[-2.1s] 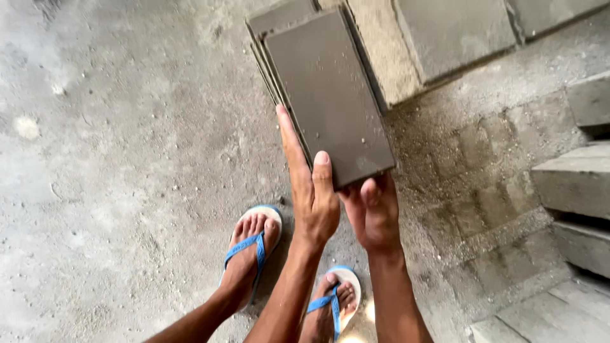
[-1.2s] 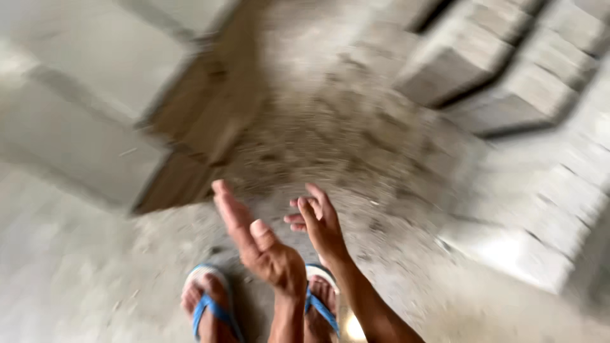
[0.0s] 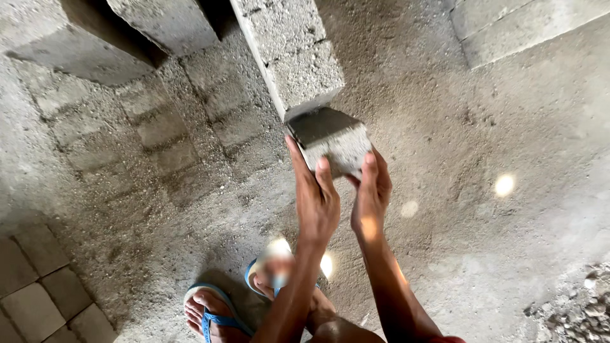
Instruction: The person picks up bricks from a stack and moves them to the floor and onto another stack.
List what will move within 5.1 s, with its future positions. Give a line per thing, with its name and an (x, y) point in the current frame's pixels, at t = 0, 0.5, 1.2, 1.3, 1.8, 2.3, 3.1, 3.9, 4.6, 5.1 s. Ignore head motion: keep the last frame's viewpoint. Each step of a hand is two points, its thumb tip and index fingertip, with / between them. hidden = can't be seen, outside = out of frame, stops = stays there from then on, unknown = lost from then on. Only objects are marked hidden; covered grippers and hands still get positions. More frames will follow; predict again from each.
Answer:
gray concrete brick: (331, 143) (338, 172) (213, 270) (179, 305) outside outside outside outside stops
left hand: (319, 157)/(287, 135) (315, 197)/(308, 183) outside/(119, 303) outside outside outside outside outside outside/(41, 337) (175, 270)/(151, 218)
right hand: (372, 155)/(366, 143) (361, 205)/(359, 199) (279, 257)/(265, 231) (252, 271)/(237, 245) outside outside outside outside outside/(64, 338) (192, 246)/(185, 217)

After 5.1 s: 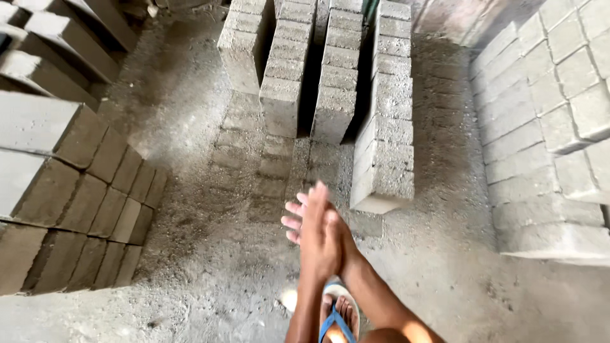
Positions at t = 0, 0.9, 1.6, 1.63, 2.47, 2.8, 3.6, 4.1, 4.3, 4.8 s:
left hand: (302, 209)/(298, 183) (317, 197)/(322, 185) (299, 196)/(305, 184) (300, 194)/(307, 183) (269, 186)/(280, 170) (270, 185)/(280, 172) (244, 182)/(259, 164) (220, 183)/(239, 166) (209, 184)/(222, 171) (222, 163)/(228, 158)
right hand: (315, 205)/(304, 198) (367, 232)/(357, 221) (363, 210)/(354, 200) (364, 210)/(355, 200) (341, 181)/(333, 174) (332, 184)/(325, 179) (314, 162)/(308, 159) (271, 164)/(270, 161) (263, 167)/(262, 167) (292, 144)/(289, 143)

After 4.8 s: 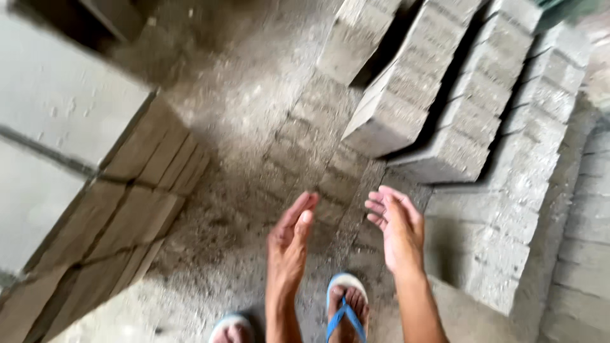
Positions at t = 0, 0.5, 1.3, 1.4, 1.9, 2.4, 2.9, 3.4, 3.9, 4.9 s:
gray concrete brick: (383, 124) (383, 124) (374, 160) (367, 166) (325, 202) (260, 256) outside outside (108, 312) (46, 292)
left hand: (309, 214)/(308, 193) (387, 111)/(363, 100) (353, 165)/(344, 157) (347, 179)/(338, 172) (260, 213)/(267, 195) (196, 252)/(209, 235) outside outside (121, 338)/(98, 336) (65, 313)/(40, 311)
right hand: (388, 196)/(380, 188) (423, 142)/(422, 138) (405, 167)/(376, 176) (372, 173)/(369, 183) (349, 229)/(340, 217) (294, 270)/(278, 243) outside/(197, 322) outside/(147, 301) (151, 296)/(161, 276) (113, 287)/(154, 266)

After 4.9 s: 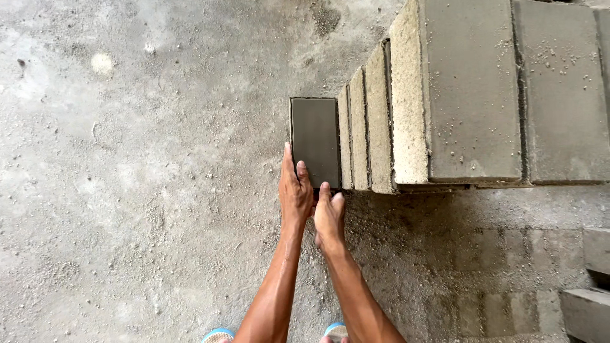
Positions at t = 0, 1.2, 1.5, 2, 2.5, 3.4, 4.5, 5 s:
gray concrete brick: (315, 143) (328, 175) stops
gray concrete brick: (586, 314) (586, 314) (586, 314) (586, 314) outside (544, 337) (313, 230) (316, 189)
left hand: (300, 163)/(288, 142) (491, 315)/(498, 301) (553, 342)/(526, 312) outside outside outside/(548, 331) (295, 277)/(287, 239) (297, 227)/(284, 195)
right hand: (325, 183)/(334, 195) outside/(505, 332) outside outside outside outside (334, 280)/(340, 258) (326, 235)/(324, 217)

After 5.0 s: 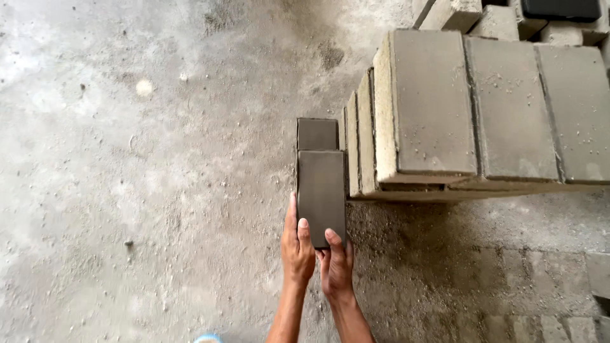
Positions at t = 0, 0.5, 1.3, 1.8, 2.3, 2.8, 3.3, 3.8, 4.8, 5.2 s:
gray concrete brick: (321, 198) (323, 196) (321, 146) (328, 173) stops
gray concrete brick: outside outside outside outside outside outside outside outside (483, 329) (354, 288)
left hand: (302, 224)/(293, 198) (302, 216)/(295, 196) (307, 164)/(294, 148) (422, 316)/(427, 298) outside/(576, 342) outside outside outside (480, 321)/(441, 290) (343, 291)/(314, 265)
right hand: (329, 236)/(329, 223) (330, 251)/(337, 249) (326, 204)/(332, 201) outside/(460, 339) outside outside outside outside outside outside/(378, 305)

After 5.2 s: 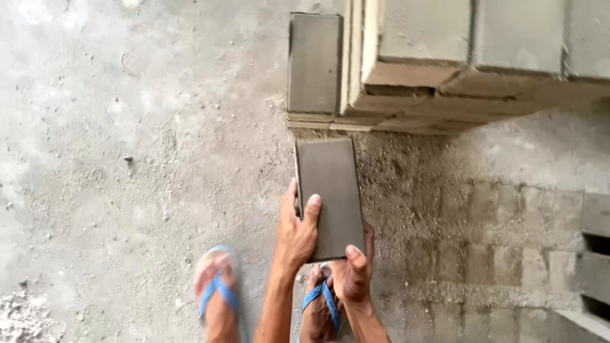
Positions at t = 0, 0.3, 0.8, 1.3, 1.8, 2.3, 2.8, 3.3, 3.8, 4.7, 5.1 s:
gray concrete brick: (329, 198) (311, 132) (306, 111) (304, 70) (306, 39) (312, 50) (312, 50) hidden hidden hidden hidden
gray concrete brick: outside outside outside outside outside outside outside outside outside outside (543, 339)
left hand: (316, 198)/(295, 180) (293, 128)/(277, 118) (281, 144)/(275, 119) (279, 103)/(277, 82) (284, 72)/(279, 52) (273, 133)/(273, 107) (457, 245)/(464, 239) (574, 318)/(572, 308) outside outside/(558, 328) (582, 333)/(543, 316)
right hand: (349, 248)/(353, 217) (329, 182)/(342, 158) (326, 174)/(339, 160) (306, 139)/(295, 144) (308, 107)/(301, 118) (349, 182)/(347, 178) (461, 264)/(456, 255) (545, 338)/(538, 326) outside outside outside

